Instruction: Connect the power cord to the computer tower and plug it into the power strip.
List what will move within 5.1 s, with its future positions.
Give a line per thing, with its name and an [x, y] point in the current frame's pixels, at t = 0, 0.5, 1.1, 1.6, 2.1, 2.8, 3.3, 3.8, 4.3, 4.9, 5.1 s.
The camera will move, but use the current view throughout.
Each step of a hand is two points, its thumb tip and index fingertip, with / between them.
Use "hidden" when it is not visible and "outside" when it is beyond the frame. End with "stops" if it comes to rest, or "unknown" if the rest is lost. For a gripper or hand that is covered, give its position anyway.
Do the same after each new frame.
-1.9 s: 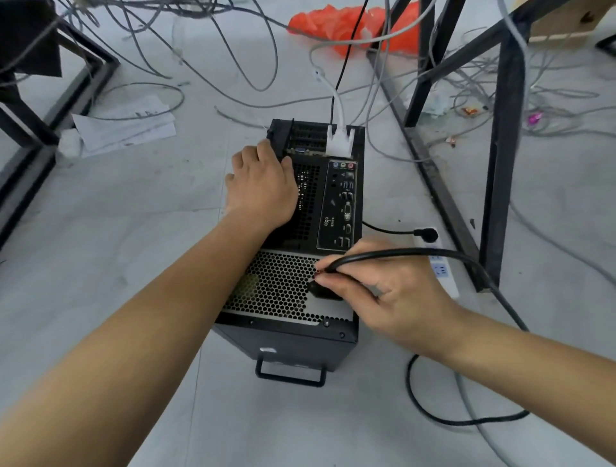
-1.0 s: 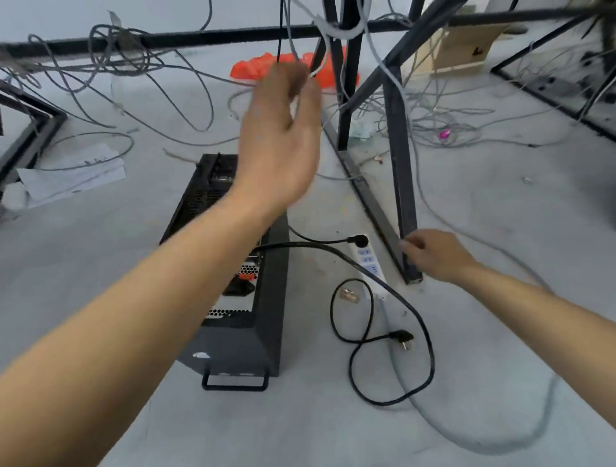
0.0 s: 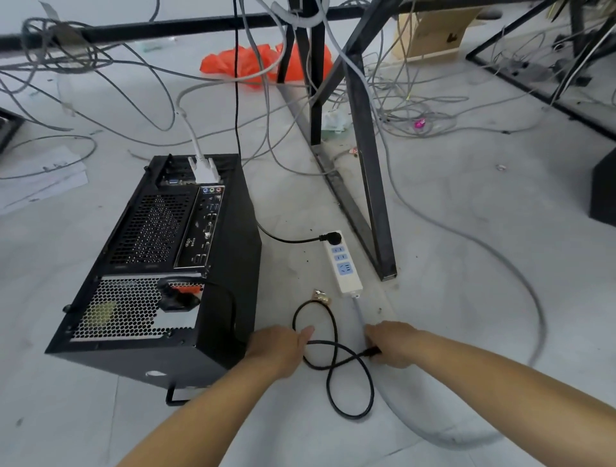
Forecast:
black power cord: [335, 351] [302, 354] [361, 332] [376, 323] [380, 288] [379, 307] [382, 307] [377, 305] [368, 304] stops
white power strip: [342, 263] [342, 263] [342, 263] [342, 263] [343, 263] [353, 257] [352, 260] [354, 255] [350, 251] stops
left hand: [310, 330]/[290, 347] [278, 356]/[270, 360] [283, 345]/[291, 327] [344, 269]/[329, 252] [305, 235]/[307, 231] [325, 254]/[324, 254] [329, 264]/[331, 256] [340, 273]/[341, 263] [340, 273]/[340, 262] [344, 269]/[345, 258] [346, 270]/[347, 260]
right hand: [376, 356]/[375, 345] [381, 216]/[383, 221] [392, 229]/[397, 225] [362, 249]/[364, 228] [347, 297]/[356, 296] [362, 271]/[362, 283] [360, 279]/[360, 275] [375, 243]/[351, 273] [367, 243]/[352, 271] [370, 245]/[355, 264] [368, 243]/[353, 265]

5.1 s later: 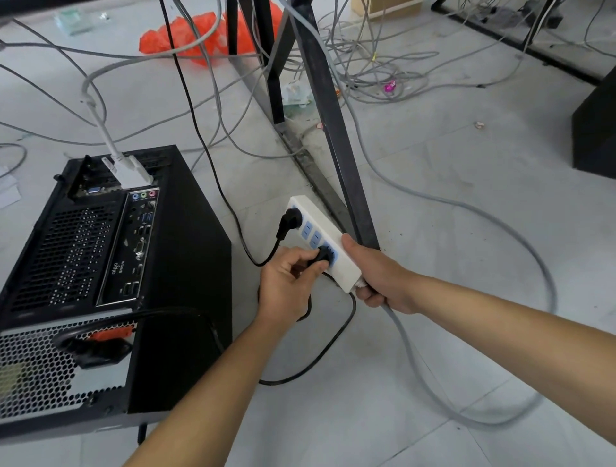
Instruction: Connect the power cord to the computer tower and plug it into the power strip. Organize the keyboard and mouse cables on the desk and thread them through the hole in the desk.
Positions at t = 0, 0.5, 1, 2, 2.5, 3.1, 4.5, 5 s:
black power cord: [333, 339] [331, 345] [326, 348] [321, 329] stops
white power strip: [324, 243] [320, 252] [307, 254] [328, 252] [338, 246] [329, 226] stops
left hand: [322, 267]/[321, 256] [321, 273]/[319, 261] [277, 240]/[304, 259] [282, 256]/[296, 270] [300, 355]/[292, 353] [275, 315]/[269, 309] [365, 137]/[337, 151] unknown
right hand: [343, 234]/[330, 260] [336, 246]/[327, 257] [334, 251]/[322, 255] [343, 266]/[351, 275] [356, 270]/[367, 272] [345, 273]/[349, 251] [467, 181]/[475, 127] unknown

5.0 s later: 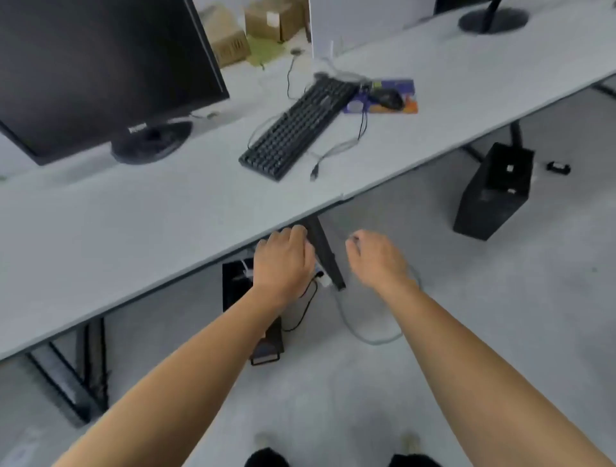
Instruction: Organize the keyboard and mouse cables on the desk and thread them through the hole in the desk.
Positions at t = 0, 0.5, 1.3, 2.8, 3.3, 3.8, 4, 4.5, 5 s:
black keyboard: [299, 127] [299, 127] [299, 127] [299, 127] [299, 127] [299, 127] [304, 118] [302, 131] [288, 138]
black keyboard USB cable: [337, 149] [337, 149] [337, 149] [337, 149] [305, 103] [312, 60] [344, 42] [308, 61] [308, 61]
left hand: [303, 241]/[299, 242] outside/[317, 8] [273, 72]/[276, 74] [268, 113]/[269, 124] [258, 131]/[262, 141] [282, 98]/[284, 102] [290, 82]/[292, 100] [326, 123]/[288, 104] [311, 141]/[282, 108]
right hand: [351, 238]/[355, 242] [437, 76]/[426, 84] [338, 80]/[339, 85] [334, 113]/[339, 117] [320, 132]/[318, 137] [309, 68]/[301, 80] [334, 63]/[329, 69] [386, 46]/[394, 20] [360, 65]/[369, 73]

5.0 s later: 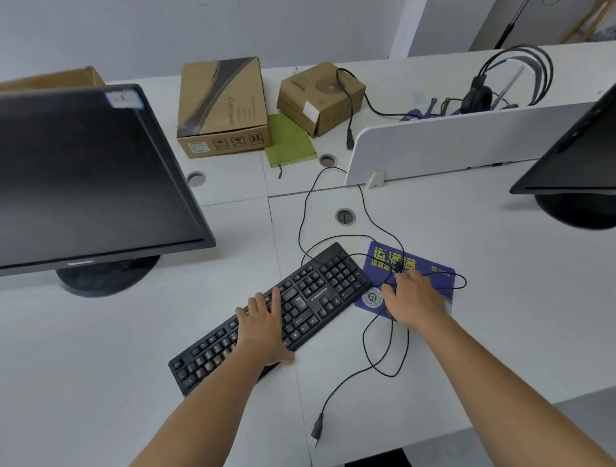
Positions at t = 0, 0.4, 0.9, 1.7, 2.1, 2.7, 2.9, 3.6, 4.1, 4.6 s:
black keyboard: [272, 320] [173, 363] [155, 376] [115, 382] [96, 387] [66, 398] [67, 395] [67, 395] [67, 395] [51, 404]
black monitor with sticker: [87, 178] [87, 178] [87, 178] [87, 178] [87, 178] [87, 178] [87, 178] [32, 193] [4, 196] outside
left hand: [295, 354]/[274, 286] [183, 392]/[183, 314] [186, 401]/[184, 318] [141, 412]/[142, 325] [159, 406]/[147, 323] [160, 394]/[149, 320] [97, 236]/[55, 200] outside outside outside
right hand: [387, 282]/[397, 281] [347, 318]/[344, 297] [281, 349]/[277, 336] [248, 355]/[236, 337] [233, 368]/[215, 341] [234, 339]/[228, 324] [226, 267]/[226, 236] [154, 240]/[161, 191] [183, 293]/[192, 271] [161, 352]/[166, 342]

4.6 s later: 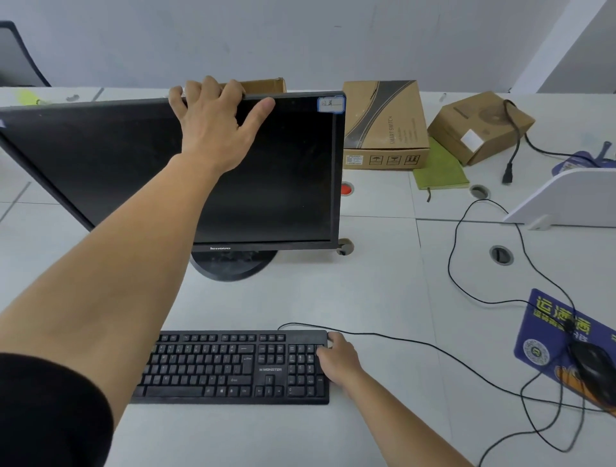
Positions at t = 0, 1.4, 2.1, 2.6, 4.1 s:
black keyboard: [217, 367] [209, 357] stops
black monitor with sticker: [197, 173] [325, 194] stops
black wired mouse: [594, 372] [594, 372] [591, 365] outside outside
black keyboard USB cable: [457, 361] [457, 361] [457, 361] [492, 399] [511, 282]
left hand: [264, 100]/[233, 106] [430, 345]/[419, 327] [486, 362]/[465, 356] [511, 364]/[505, 365] [496, 205]/[496, 211]
right hand: [324, 350]/[321, 340] [496, 392]/[493, 374] [580, 376]/[606, 367] outside outside

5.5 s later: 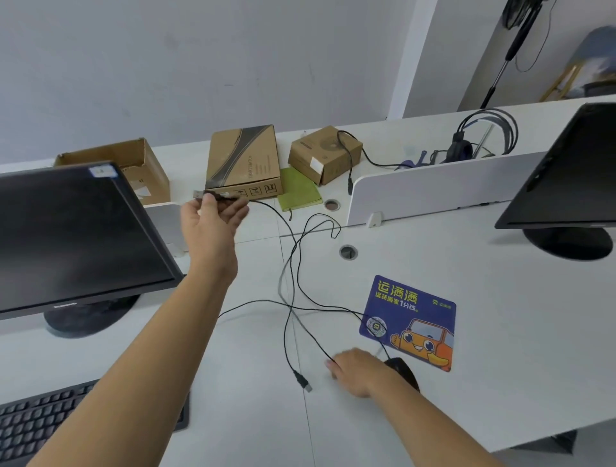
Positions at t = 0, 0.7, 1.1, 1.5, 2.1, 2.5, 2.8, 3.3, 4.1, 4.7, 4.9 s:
black wired mouse: [404, 374] [404, 374] [404, 374] [404, 374] [404, 374] [404, 374] [404, 374] [404, 374] [404, 374] [407, 385] [420, 380]
black keyboard USB cable: [294, 246] [338, 320] [340, 323] [326, 289] [327, 265] [287, 278] [272, 284] [338, 224] [338, 404] [359, 354] [334, 317]
left hand: [207, 198]/[214, 195] [278, 318]/[280, 320] [313, 313]/[314, 314] [221, 317]/[229, 316] [159, 259]/[173, 253] [198, 218]/[215, 238] [212, 220]/[216, 246] [209, 274]/[194, 301] [283, 359]/[270, 370] [319, 353]/[325, 347] [284, 333]/[286, 331]
right hand: [330, 359]/[338, 368] [380, 328]/[369, 336] [382, 335]/[371, 341] [455, 318]/[443, 316] [454, 310]/[463, 311] [370, 301]/[405, 280] [278, 311]/[281, 298] [453, 139]/[438, 140] [414, 345]/[414, 346] [390, 376]/[410, 356] [404, 365]/[429, 351]

